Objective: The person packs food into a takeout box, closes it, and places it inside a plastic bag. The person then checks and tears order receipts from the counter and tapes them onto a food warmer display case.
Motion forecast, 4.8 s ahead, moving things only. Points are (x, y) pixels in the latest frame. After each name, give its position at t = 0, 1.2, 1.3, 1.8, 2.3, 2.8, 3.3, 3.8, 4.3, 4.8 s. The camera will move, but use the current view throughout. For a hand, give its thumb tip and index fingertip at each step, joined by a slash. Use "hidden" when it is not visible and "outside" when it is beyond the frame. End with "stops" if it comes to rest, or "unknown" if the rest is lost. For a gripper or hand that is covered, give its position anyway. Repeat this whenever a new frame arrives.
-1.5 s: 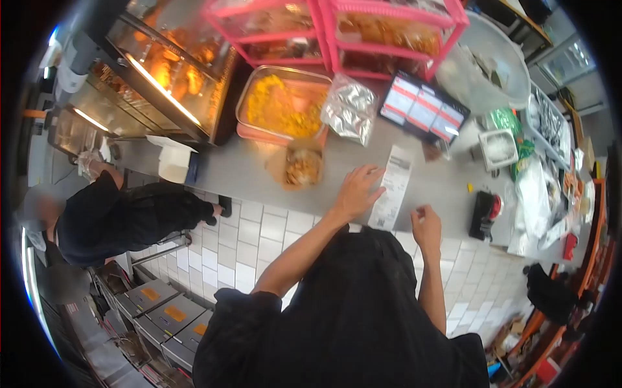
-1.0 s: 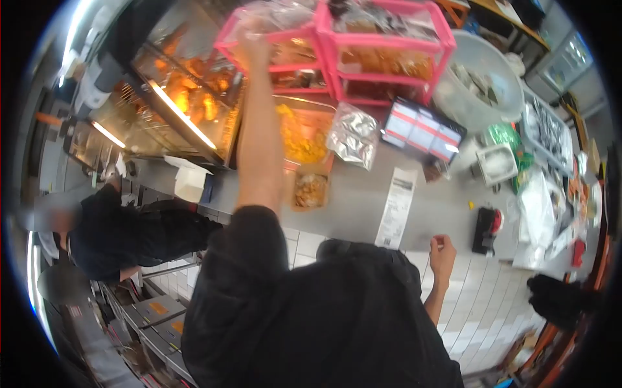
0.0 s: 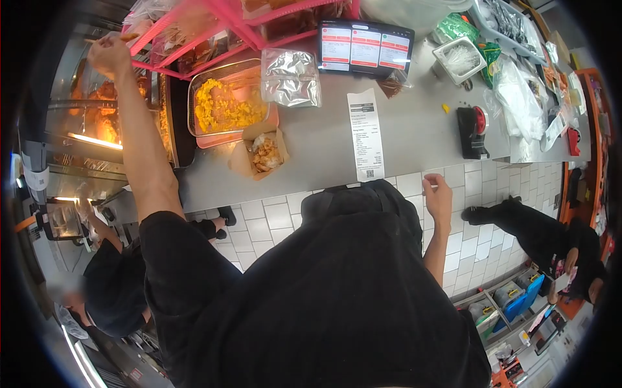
orange plastic scoop: (241, 95) (241, 95) (241, 95) (241, 95) (240, 104) (244, 109) (252, 97) (236, 95) (221, 108) (209, 120)
small brown sauce packet: (121, 38) (271, 155) stops
left hand: (114, 36)/(102, 35) (256, 162)/(255, 157) (264, 168)/(266, 163) (193, 146)/(203, 147) (214, 133)/(228, 139) (213, 135)/(225, 141) (212, 136)/(225, 141) (213, 137)/(224, 142) (213, 137)/(223, 142) (201, 144)/(205, 145)
right hand: (426, 181)/(427, 177) (308, 116)/(306, 112) (266, 107)/(265, 102) (217, 100)/(213, 95) (238, 101)/(231, 94) (242, 114)/(242, 107) (247, 109)/(253, 108) (234, 111)/(238, 110) (217, 124)/(226, 122) (198, 133)/(205, 132)

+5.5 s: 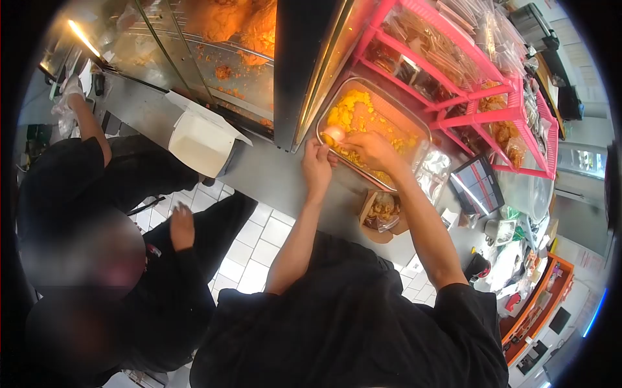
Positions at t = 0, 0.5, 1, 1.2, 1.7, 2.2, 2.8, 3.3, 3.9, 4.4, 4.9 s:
brown paper takeout box: (382, 214) (382, 214) (382, 214) (382, 214) (384, 218) (379, 216) (384, 212) (399, 223) stops
orange plastic scoop: (333, 135) (363, 115) (338, 139) (342, 140) (406, 207) (391, 198) (387, 129) stops
left hand: (325, 146)/(325, 145) (326, 146)/(325, 146) (325, 147)/(324, 147) (329, 151)/(324, 150) (369, 208)/(362, 209) (359, 204)/(360, 208) (369, 219)/(371, 195) (391, 225)/(386, 207) (356, 281)/(353, 271) (367, 276)/(363, 267) (376, 270)/(370, 261)
right hand: (348, 148)/(344, 145) (367, 137)/(365, 132) (356, 151)/(348, 145) (365, 148)/(360, 145) (420, 226)/(415, 220) (405, 228)/(408, 216) (453, 219)/(457, 208) (533, 232)/(533, 227) (516, 183)/(515, 177) (514, 182)/(513, 174) (505, 248)/(515, 236)

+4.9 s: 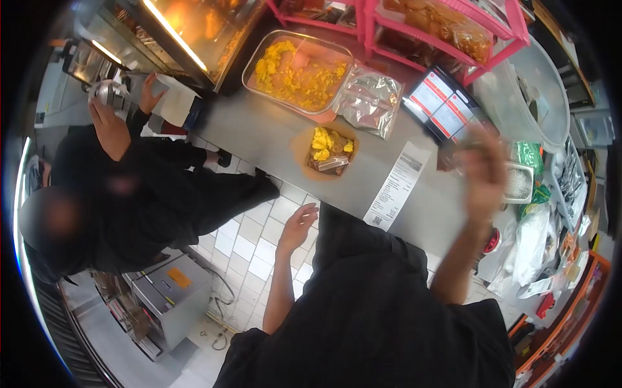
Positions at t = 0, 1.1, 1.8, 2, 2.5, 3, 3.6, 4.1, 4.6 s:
brown paper takeout box: (329, 151) (329, 151) (329, 151) (329, 151) (329, 151) (324, 155) (332, 166) (331, 157) (329, 160)
long white order receipt: (397, 186) (397, 186) (397, 186) (397, 186) (412, 160) (414, 169) stops
clear packet of green sauce: (468, 150) (346, 141) (346, 141) (346, 141) (346, 141) (332, 156) (324, 177) (324, 177) hidden
left hand: (314, 214)/(313, 205) (368, 208)/(370, 198) (380, 215)/(402, 177) (380, 217)/(401, 177) (373, 207)/(375, 200) (293, 165)/(298, 164) (319, 163)/(316, 150) (323, 154)/(322, 122) (329, 162)/(325, 130)
right hand: (457, 147)/(468, 118) (406, 285)/(409, 283) (400, 208)/(399, 202) (404, 207)/(401, 198) (406, 198)/(408, 198) (362, 148)/(356, 146) (334, 176)/(348, 164) (334, 162)/(357, 137) (331, 187)/(341, 172)

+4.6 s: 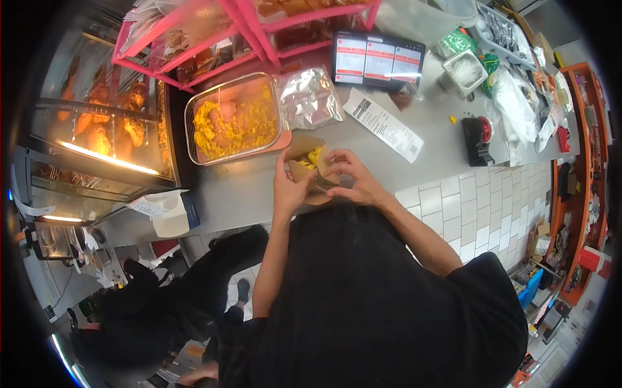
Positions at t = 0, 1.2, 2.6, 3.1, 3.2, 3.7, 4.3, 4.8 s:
brown paper takeout box: (313, 172) (317, 154) (324, 164) (326, 170) (325, 169) (324, 176) stops
left hand: (315, 172)/(292, 150) (318, 176)/(311, 171) (309, 164)/(310, 151) (326, 178)/(320, 163) (325, 176)/(321, 163) (319, 170)/(318, 169) stops
right hand: (333, 190)/(331, 172) (334, 174)/(338, 167) (343, 154)/(332, 133) (339, 168)/(336, 146) (338, 167)/(339, 148) (331, 173)/(332, 170) (331, 172)/(332, 171) (331, 162)/(335, 155)

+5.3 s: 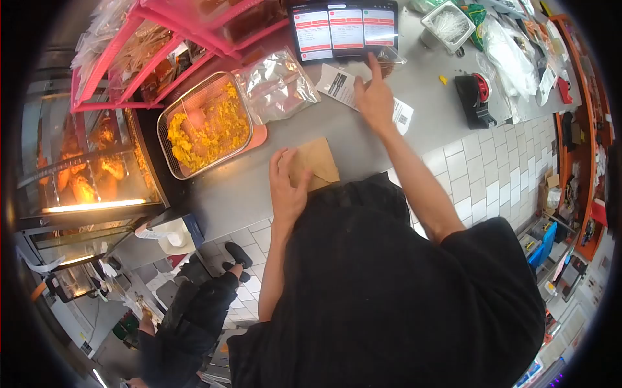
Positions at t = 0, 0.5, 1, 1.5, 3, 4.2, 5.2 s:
clear plastic bag: hidden hidden hidden hidden hidden (555, 68) (470, 140)
left hand: (306, 169)/(294, 153) (303, 177)/(289, 157) (261, 183)/(257, 173) (244, 192)/(249, 183) (302, 162)/(300, 152) (427, 143)/(420, 134) (408, 146)/(411, 151)
right hand: (359, 79)/(369, 58) (366, 66)/(376, 43) (342, 73)/(339, 47) (329, 73)/(323, 48) (522, 98)/(515, 93) (577, 80)/(573, 66) (538, 91)/(529, 88)

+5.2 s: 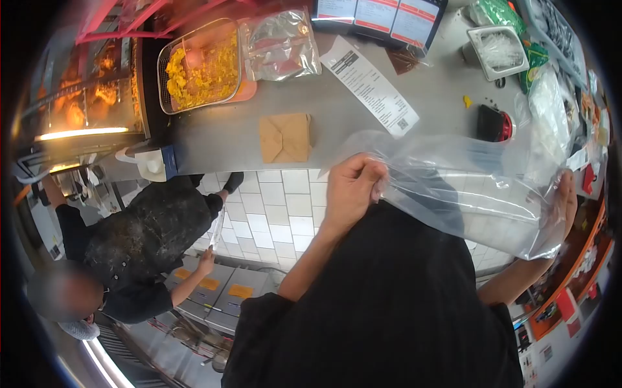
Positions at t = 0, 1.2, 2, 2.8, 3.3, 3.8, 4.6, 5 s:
clear plastic bag: (462, 189) (383, 220) (404, 169) (411, 155) (406, 171) (411, 164) (456, 209) (415, 182)
left hand: (383, 166)/(387, 171) (291, 188)/(277, 218) (377, 248)/(393, 242) (327, 167)/(324, 140) (361, 185)/(341, 183) (331, 156)/(319, 166) (378, 248)/(377, 241) (360, 179)/(366, 140)
right hand: (567, 180)/(558, 168) (487, 250)/(490, 233) (516, 148)/(514, 126) (495, 183)/(498, 157) (461, 179)/(480, 173) (502, 166)/(504, 162) (523, 182)/(528, 173) (476, 217)/(484, 183)

